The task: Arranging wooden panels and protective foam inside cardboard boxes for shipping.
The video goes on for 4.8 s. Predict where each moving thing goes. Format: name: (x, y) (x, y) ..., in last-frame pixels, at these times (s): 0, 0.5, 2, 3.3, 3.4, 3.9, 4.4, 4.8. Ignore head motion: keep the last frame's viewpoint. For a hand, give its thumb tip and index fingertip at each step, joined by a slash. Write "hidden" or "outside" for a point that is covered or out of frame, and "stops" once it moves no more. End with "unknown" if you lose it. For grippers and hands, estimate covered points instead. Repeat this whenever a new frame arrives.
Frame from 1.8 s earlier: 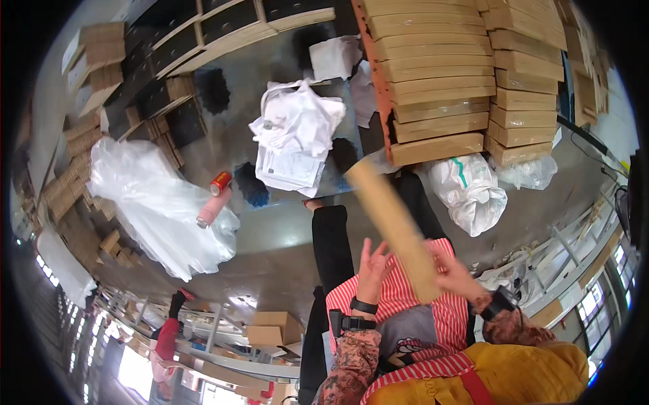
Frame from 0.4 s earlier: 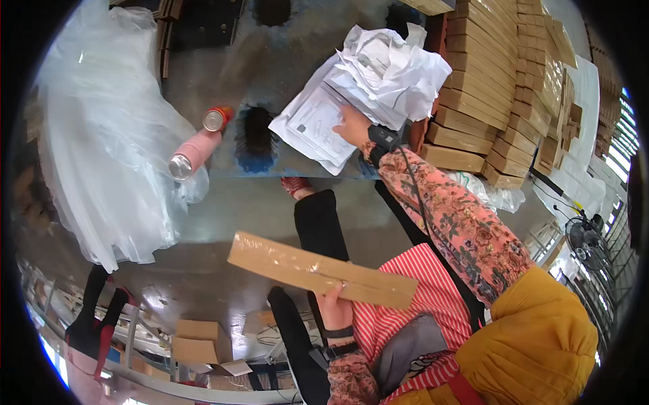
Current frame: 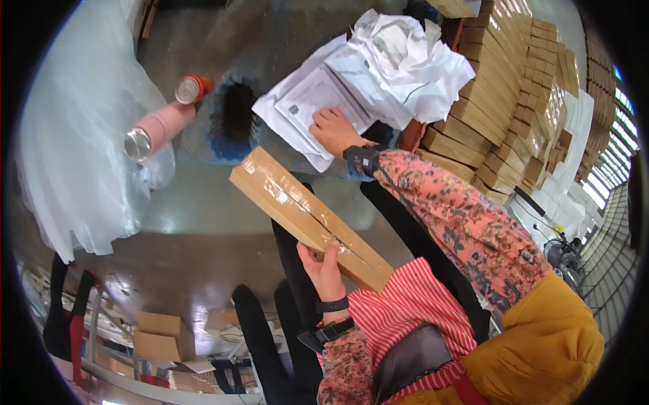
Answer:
long narrow cardboard box: (309, 220) (301, 215) (292, 211) (280, 218) (283, 217) (306, 226) (312, 338) (202, 368)
printed instruction sheet: (316, 106) (316, 106) (315, 111) (297, 115) (297, 115) (349, 172) outside outside
left hand: (335, 245)/(315, 231) (336, 243)/(311, 230) (327, 241)/(298, 225) (318, 243)/(291, 228) (317, 242)/(290, 227) (326, 264)/(317, 218) (316, 366)/(318, 335) outside/(216, 333)
right hand: (318, 136)/(318, 131) (345, 176)/(345, 174) (340, 122)/(345, 120) (308, 137)/(310, 106) (308, 135)/(310, 109) (354, 158)/(362, 156) (403, 350)/(423, 344) (466, 216)/(468, 176)

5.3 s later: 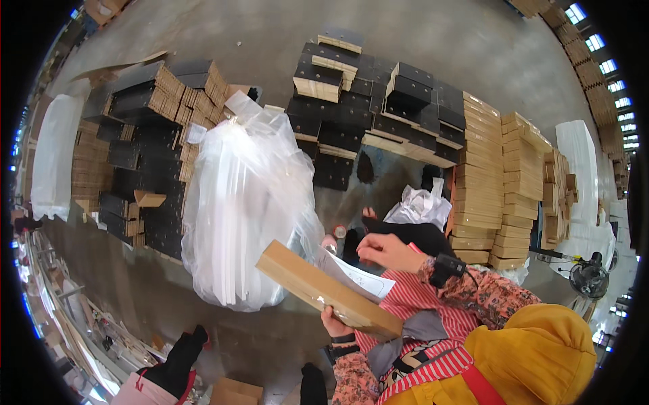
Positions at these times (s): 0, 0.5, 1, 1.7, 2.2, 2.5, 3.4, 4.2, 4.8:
long narrow cardboard box: (328, 291) (339, 277) (346, 267) (351, 301) (312, 324) (298, 382) hidden (119, 291) (88, 255)
printed instruction sheet: (357, 275) (352, 263) (362, 254) (362, 281) (322, 295) (306, 353) hidden (125, 283) (95, 247)
short black panel: (335, 54) (335, 54) (329, 61) (332, 69) (311, 326) (313, 381) hidden (117, 302) (90, 264)
left hand: (327, 309)/(330, 292) (331, 290)/(338, 274) (340, 282)/(346, 265) (355, 317)/(357, 304) (330, 338)/(331, 314) (327, 391)/(318, 365) unknown
right hand: (362, 253)/(362, 253) (366, 70)/(366, 71) (331, 72)/(349, 49) (341, 84)/(346, 66) (350, 329)/(311, 313) (338, 383)/(302, 380) (154, 296)/(153, 289) (137, 194)/(132, 172) (86, 231)/(96, 218)

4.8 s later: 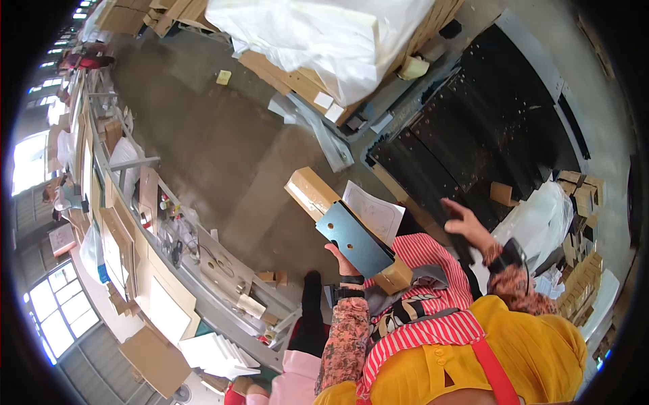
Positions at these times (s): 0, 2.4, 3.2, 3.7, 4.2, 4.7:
long narrow cardboard box: (330, 208) (155, 161) (102, 177) (95, 171) (90, 169) (82, 172)
printed instruction sheet: (373, 213) (193, 145) (118, 157) (107, 149) (100, 149) (97, 156)
short black panel: (353, 239) (178, 175) hidden hidden hidden (84, 156)
long black panel: hidden (218, 171) (127, 176) (116, 160) (107, 154) (92, 152)
small white foam block: hidden hidden hidden (121, 87) (92, 127) (84, 144)
left hand: (325, 245)/(347, 226) (173, 195)/(189, 172) (114, 183)/(118, 172) (105, 169)/(107, 161) (97, 161)/(99, 155) (85, 163)/(90, 160)

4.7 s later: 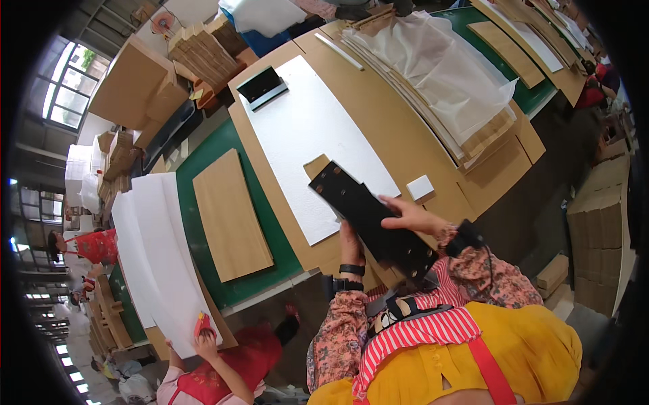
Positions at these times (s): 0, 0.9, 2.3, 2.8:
long narrow cardboard box: (330, 182) (345, 173) stops
printed instruction sheet: (352, 232) (339, 182) stops
short black panel: (370, 208) (345, 103) (336, 82) (336, 82)
long black panel: (371, 220) (360, 108) (351, 71) (351, 71)
light wooden panel: (232, 215) (232, 215) (243, 220) (296, 233)
left hand: (342, 221)/(354, 213) (334, 199)/(314, 199) (238, 276)/(241, 287) (309, 305)/(313, 314)
right hand: (388, 214)/(385, 197) (362, 105)/(362, 109) (278, 235)/(283, 220) (350, 236)/(346, 226)

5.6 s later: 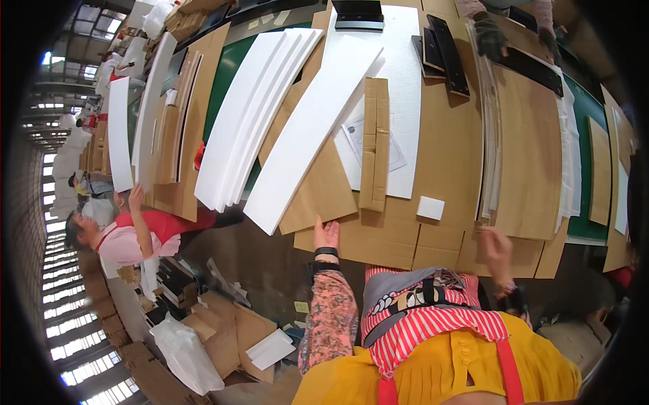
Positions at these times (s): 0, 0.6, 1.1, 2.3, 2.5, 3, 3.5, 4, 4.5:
light wooden panel: (309, 172) (300, 155) (411, 208) (473, 232) (494, 202) (531, 173) (524, 156) stops
translucent white wrapping sheet: (568, 152) (568, 152) (568, 152) (556, 124) (517, 113) (534, 52) stops
left hand: (316, 216)/(325, 219) (306, 208)/(318, 223) (328, 210)/(331, 209) (414, 279)/(411, 265) (428, 253)/(434, 237) (497, 178)/(493, 186) (494, 166)/(486, 160) (480, 215)/(476, 200) (480, 235)/(479, 219)
right hand: (487, 235)/(485, 231) (331, 166)/(326, 161) (453, 273)/(439, 248) (565, 180)/(568, 177) (504, 195)/(504, 182) (565, 190)/(564, 182) (557, 166)/(561, 159) (555, 186)/(555, 179) (551, 206)/(555, 195)

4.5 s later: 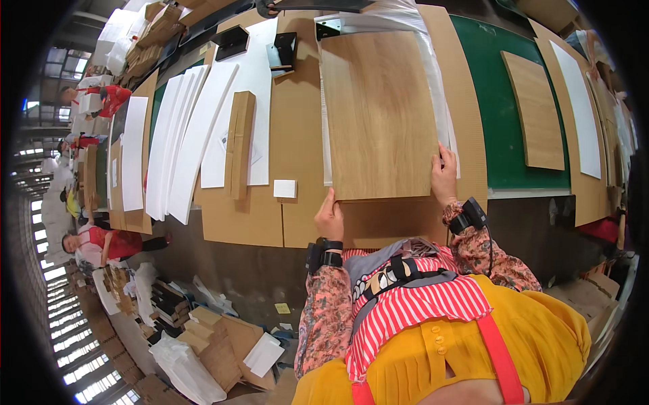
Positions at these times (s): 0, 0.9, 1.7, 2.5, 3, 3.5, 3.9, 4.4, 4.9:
long narrow cardboard box: (239, 144) (241, 136) (487, 120) (456, 129) (462, 109) stops
printed instruction sheet: (237, 148) (237, 148) (237, 148) (237, 148) (237, 148) (254, 148) (273, 177) (394, 153) (387, 142)
small white foam block: (285, 188) (285, 188) (285, 188) (285, 188) (285, 188) (302, 180) (406, 82) (437, 38) (432, 39)
light wooden panel: (378, 113) (395, 114) (398, 105) stops
left hand: (338, 204)/(329, 188) (250, 169)/(226, 153) (433, 184)/(419, 149) (351, 165)/(332, 166) (320, 161)/(310, 160) (259, 159)/(248, 168) (268, 198)/(274, 194) (381, 183)/(373, 167) (384, 174)/(367, 174)
right hand: (435, 157)/(440, 143) (444, 160)/(450, 147) (488, 138)/(493, 118) (452, 125)/(459, 114) (485, 118)/(489, 109) (305, 201)/(294, 184) (397, 90)/(402, 74) (441, 40)/(440, 31) (433, 40)/(439, 37)

